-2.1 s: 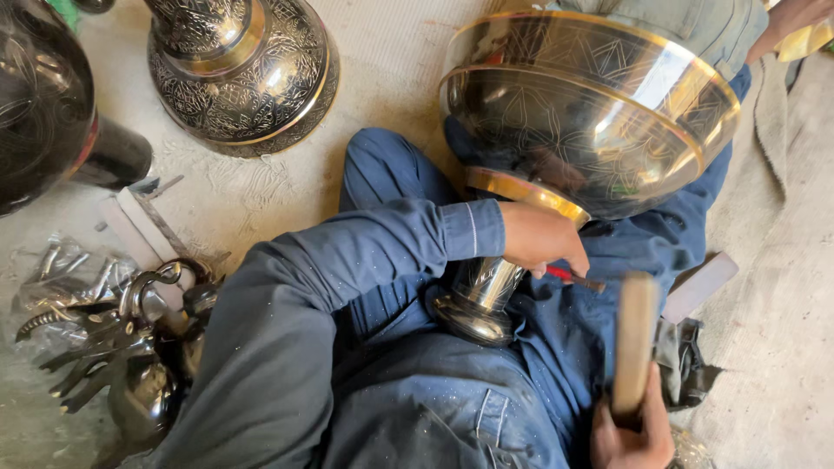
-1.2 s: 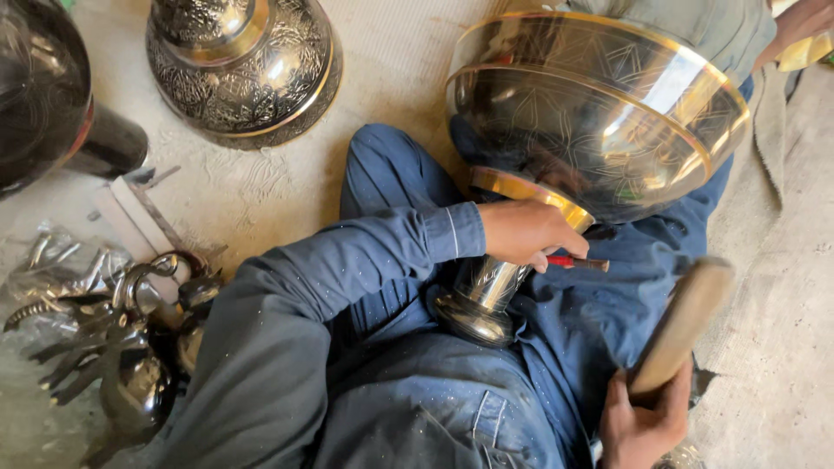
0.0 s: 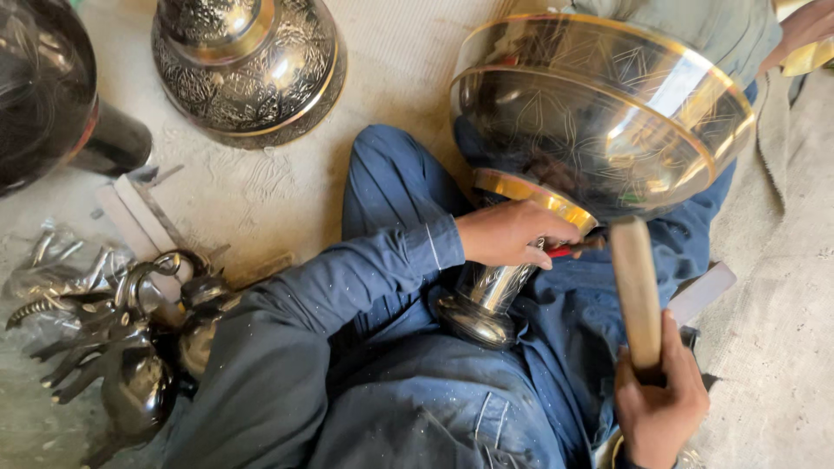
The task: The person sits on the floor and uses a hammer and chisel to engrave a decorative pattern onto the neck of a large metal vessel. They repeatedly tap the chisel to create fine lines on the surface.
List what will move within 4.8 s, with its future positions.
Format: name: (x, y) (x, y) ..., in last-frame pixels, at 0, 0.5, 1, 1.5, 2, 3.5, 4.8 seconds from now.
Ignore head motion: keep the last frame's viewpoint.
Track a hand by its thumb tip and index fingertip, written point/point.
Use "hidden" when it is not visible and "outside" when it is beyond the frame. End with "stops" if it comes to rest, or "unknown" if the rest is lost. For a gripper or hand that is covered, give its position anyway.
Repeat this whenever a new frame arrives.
wooden mallet stick: (639, 300) (641, 307) (653, 347) (668, 376) (650, 355) (604, 343) (635, 351)
red-handled chisel: (568, 250) (567, 259) (572, 280) (568, 290) (720, 214) (723, 147) (572, 270)
large gold-banded metal vessel: (584, 145) (584, 145) (584, 145) (584, 145) (584, 133) (584, 150) (600, 167)
left hand: (549, 269)/(581, 242) (540, 277)/(578, 255) (537, 285)/(578, 279) (535, 291)/(562, 297) (687, 229)/(732, 205) (714, 163)/(749, 132) (549, 285)/(588, 264)
right hand: (626, 354)/(666, 318) (637, 365)/(670, 319) (618, 385)/(666, 362) (615, 403)/(673, 395) (604, 387)/(660, 369) (542, 403)/(605, 357) (595, 400)/(635, 357)

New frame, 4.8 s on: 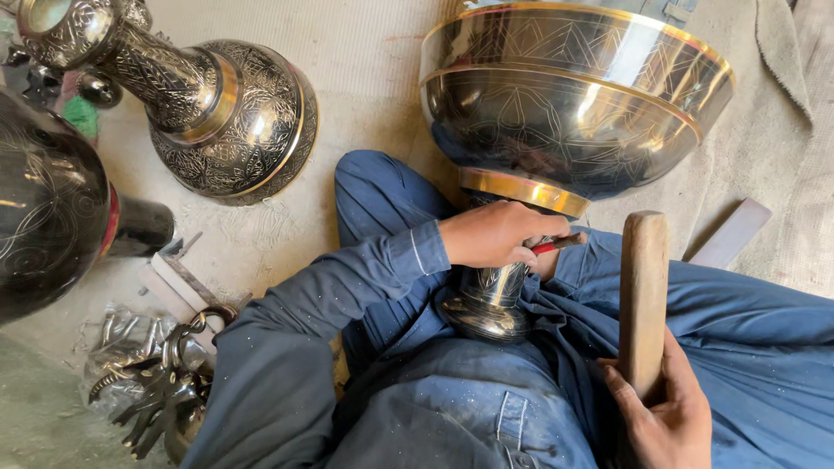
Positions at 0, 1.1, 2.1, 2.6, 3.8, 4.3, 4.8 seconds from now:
wooden mallet stick: (642, 313) (627, 337) (635, 321) (687, 275) (635, 315) (643, 324) (689, 320)
red-handled chisel: (553, 245) (568, 278) (565, 263) (550, 242) (566, 265) (562, 273) (557, 258)
left hand: (534, 265)/(566, 235) (535, 284)/(565, 281) (538, 279)/(568, 257) (531, 260)/(561, 234) (539, 284)/(574, 261) (532, 287)/(575, 272) (535, 278)/(561, 259)
right hand: (608, 372)/(646, 319) (606, 400)/(654, 351) (612, 381)/(660, 333) (667, 340)/(724, 289) (622, 387)/(658, 325) (616, 385)/(667, 342) (641, 372)/(708, 343)

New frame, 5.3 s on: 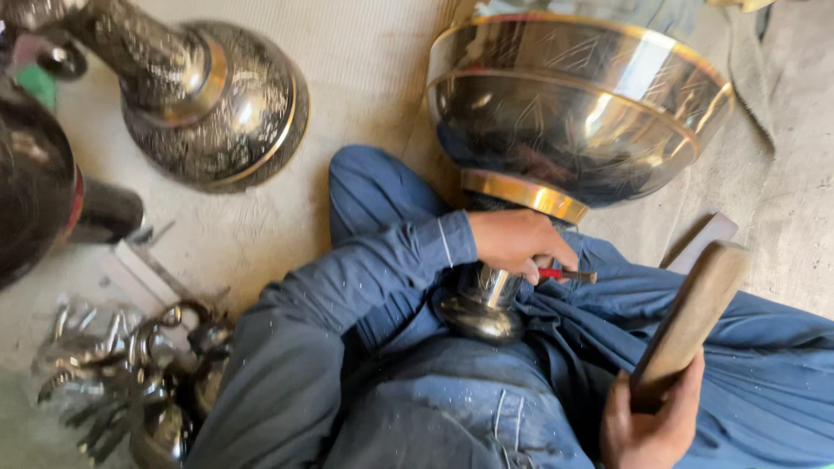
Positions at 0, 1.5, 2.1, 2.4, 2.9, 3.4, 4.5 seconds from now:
wooden mallet stick: (687, 326) (638, 260) (624, 242) (632, 227) (645, 222) (673, 254) (647, 253)
red-handled chisel: (562, 275) (539, 249) (491, 195) (510, 209) (522, 223) (539, 232) (545, 248)
left hand: (531, 287)/(565, 277) (527, 272)/(534, 249) (504, 215)/(498, 194) (519, 231)/(516, 204) (522, 245)/(525, 204) (528, 255)/(547, 212) (527, 267)/(554, 237)
right hand: (627, 374)/(702, 347) (647, 315)/(675, 260) (606, 308)/(646, 255) (613, 284)/(652, 236) (632, 283)/(664, 226) (671, 311)/(700, 268) (642, 310)/(674, 272)

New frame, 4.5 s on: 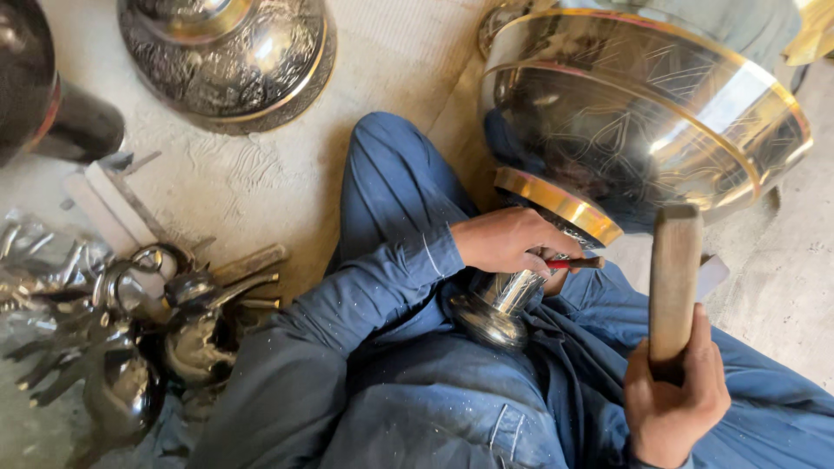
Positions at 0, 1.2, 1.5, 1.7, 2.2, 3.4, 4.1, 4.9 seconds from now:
wooden mallet stick: (672, 292) (597, 224) (631, 220) (622, 209) (617, 258) (628, 262) (654, 271) (690, 303)
red-handled chisel: (568, 264) (520, 237) (533, 230) (530, 234) (521, 245) (536, 244) (557, 241) (571, 267)
left hand: (545, 280)/(580, 256) (537, 256)/(515, 243) (545, 250)/(529, 235) (542, 253)/(532, 236) (535, 257)/(519, 244) (548, 255)/(532, 245) (547, 260)/(569, 224) (541, 281)/(582, 263)
right hand: (652, 345)/(698, 317) (666, 271)/(630, 212) (714, 272)/(674, 212) (700, 277)/(679, 215) (674, 294)/(631, 225) (705, 322)/(666, 253) (650, 329)/(694, 287) (646, 335)/(686, 317)

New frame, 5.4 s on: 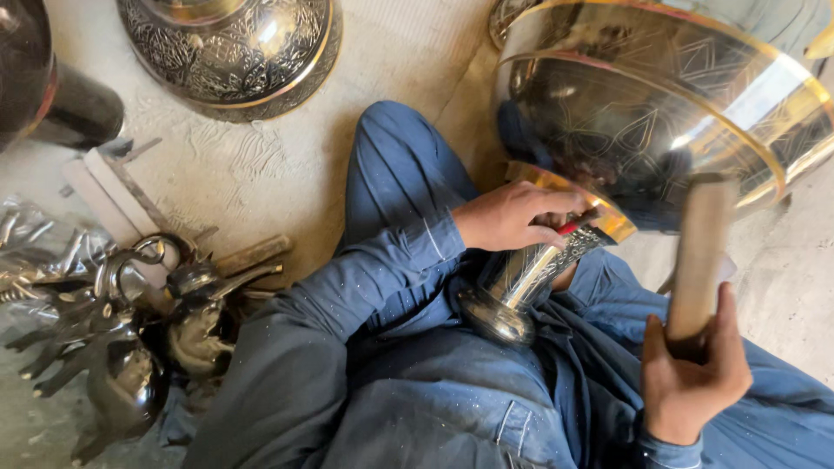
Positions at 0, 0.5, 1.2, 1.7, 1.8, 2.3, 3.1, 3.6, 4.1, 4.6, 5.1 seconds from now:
wooden mallet stick: (698, 267) (698, 281) (664, 248) (636, 165) (614, 182) (595, 159) (598, 157) (595, 176) (615, 198) (607, 180) (618, 206)
red-handled chisel: (572, 225) (585, 240) (542, 202) (547, 204) (542, 204) (533, 202) (534, 212) (535, 211) (540, 216) (546, 221) (545, 225)
left hand: (559, 245)/(587, 205) (560, 260)/(597, 231) (548, 227)/(556, 195) (549, 229)/(552, 202) (548, 226)/(547, 204) (543, 228)/(536, 208) (544, 235)/(542, 215) (545, 236)/(540, 216) (549, 241)/(545, 222) (550, 248)/(551, 229) (549, 249)/(544, 231)
right hand: (656, 320)/(727, 290) (679, 328)/(713, 291) (665, 304)/(711, 258) (709, 228)/(681, 171) (703, 220)/(657, 164) (657, 169)/(619, 133) (675, 218)/(641, 146) (691, 236)/(645, 166) (702, 254)/(662, 182) (696, 257)/(667, 187) (697, 257)/(668, 197)

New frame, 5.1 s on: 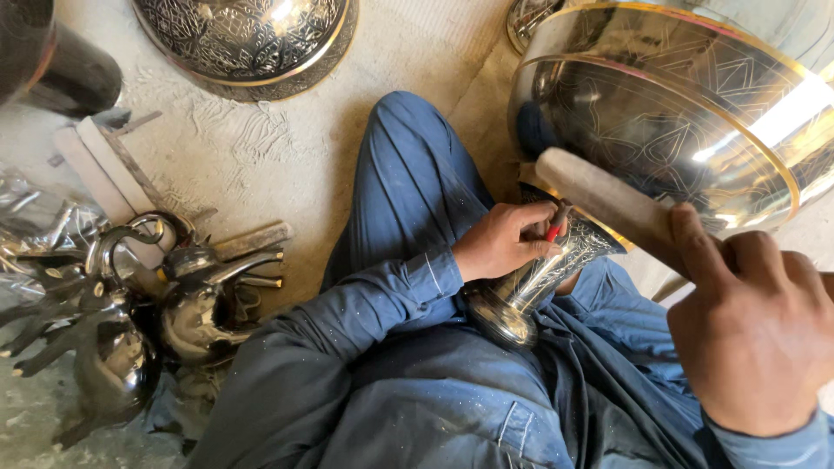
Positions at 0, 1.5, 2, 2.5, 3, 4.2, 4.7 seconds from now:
wooden mallet stick: (636, 214) (648, 257) (661, 302) (660, 288) (679, 305) (640, 276) (669, 295)
red-handled chisel: (555, 228) (539, 223) (583, 241) (584, 254) (601, 272) (598, 269) (596, 266)
left hand: (556, 252)/(553, 234) (557, 249)/(553, 223) (577, 259)/(588, 232) (575, 267)/(604, 237) (572, 271)/(608, 271) (576, 273)/(609, 265) (569, 274)/(598, 263)
right hand: (711, 269)/(689, 208) (703, 327)/(714, 276) (599, 338)/(616, 342) (668, 352)/(697, 346) (633, 343)/(657, 336) (624, 333)/(647, 325) (629, 334)/(652, 324)

